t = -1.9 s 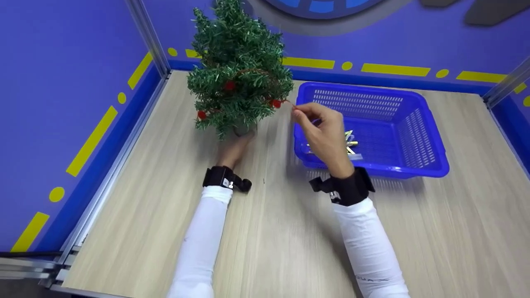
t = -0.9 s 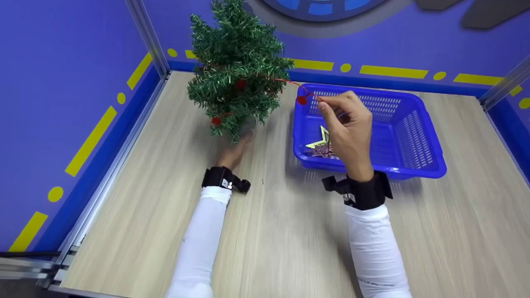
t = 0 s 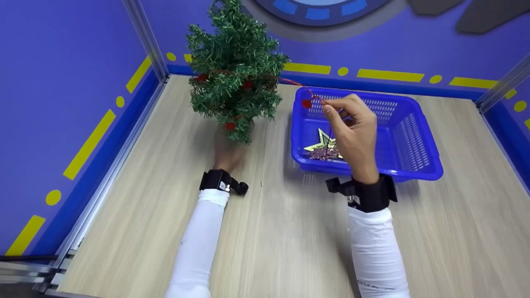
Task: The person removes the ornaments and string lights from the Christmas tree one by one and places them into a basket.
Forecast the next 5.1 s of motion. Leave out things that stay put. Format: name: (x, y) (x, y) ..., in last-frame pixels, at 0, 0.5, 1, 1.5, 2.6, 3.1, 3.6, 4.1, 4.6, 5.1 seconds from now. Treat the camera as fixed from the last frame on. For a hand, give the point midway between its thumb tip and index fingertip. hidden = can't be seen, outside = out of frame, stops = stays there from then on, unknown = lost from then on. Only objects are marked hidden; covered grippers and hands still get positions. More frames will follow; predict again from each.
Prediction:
small green Christmas tree: (235, 74) (240, 74) (243, 73) stops
red string lights: (290, 81) (286, 90) (286, 96) (282, 103) (277, 104) (279, 105) (279, 106) (275, 107) (284, 110) (288, 111)
right hand: (326, 109) (323, 118) (323, 124) (322, 135) (331, 135) (340, 136) (336, 138) (333, 141) (345, 145) (351, 146)

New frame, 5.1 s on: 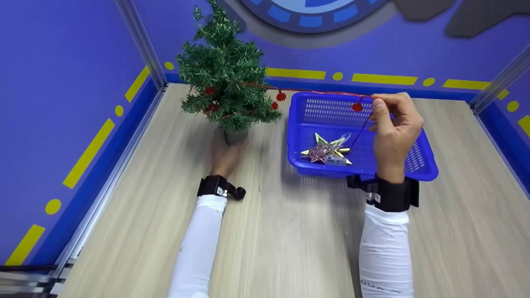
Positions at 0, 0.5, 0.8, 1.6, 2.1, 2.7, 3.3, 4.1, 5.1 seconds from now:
red string lights: (310, 91) (314, 90) (319, 89) (316, 95) (300, 116) (297, 103) (297, 94) (293, 96) (274, 77)
right hand: (377, 100) (385, 100) (392, 100) (377, 105) (349, 132) (336, 123) (338, 110) (321, 110) (279, 73)

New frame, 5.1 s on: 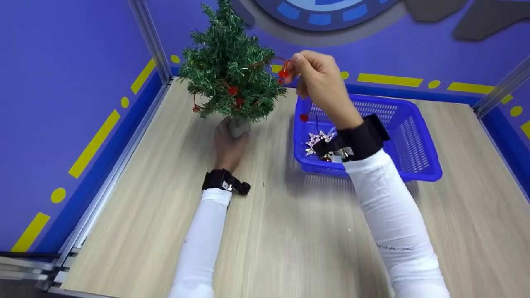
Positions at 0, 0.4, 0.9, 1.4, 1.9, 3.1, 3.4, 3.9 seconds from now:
red string lights: (287, 73) (268, 65) (262, 70) (262, 66) (251, 64) (282, 85) (303, 89) (301, 103)
right hand: (292, 69) (276, 63) (272, 69) (272, 65) (259, 65) (291, 82) (314, 91) (322, 112)

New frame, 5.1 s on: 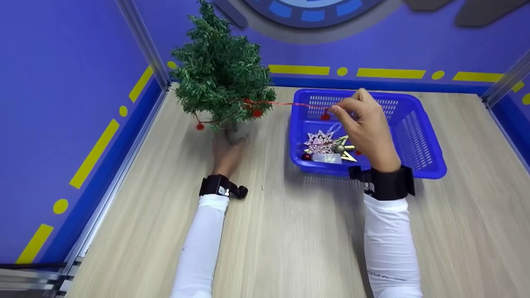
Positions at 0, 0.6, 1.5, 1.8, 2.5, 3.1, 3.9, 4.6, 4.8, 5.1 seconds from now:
red string lights: (305, 105) (307, 101) (299, 117) (295, 123) (281, 113) (273, 105) (263, 135) (267, 134) (261, 137) (271, 130)
right hand: (335, 113) (344, 112) (329, 141) (322, 155) (290, 120) (282, 113) (275, 139) (281, 142) (278, 143) (288, 139)

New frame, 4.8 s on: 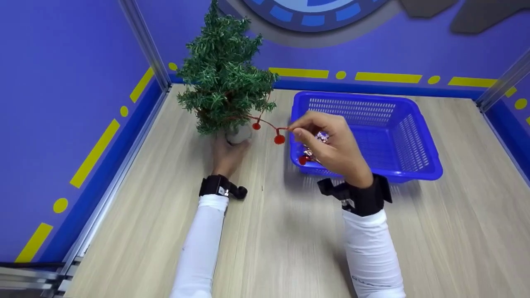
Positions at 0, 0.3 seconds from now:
red string lights: (280, 131) (289, 123)

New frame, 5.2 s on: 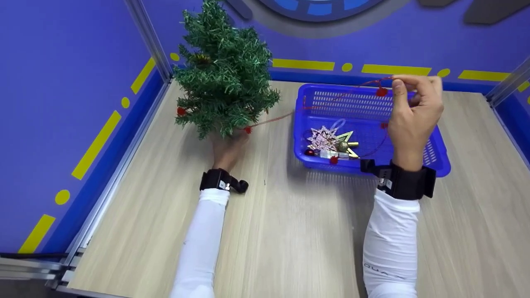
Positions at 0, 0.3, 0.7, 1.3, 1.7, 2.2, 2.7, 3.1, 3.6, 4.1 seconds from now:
red string lights: (345, 94) (344, 93) (338, 101) (328, 126) (331, 138) (334, 142) (299, 140) (276, 142) (280, 144) (265, 172)
right hand: (396, 82) (398, 82) (387, 86) (361, 111) (366, 133) (362, 147) (325, 135) (282, 150) (286, 151) (273, 181)

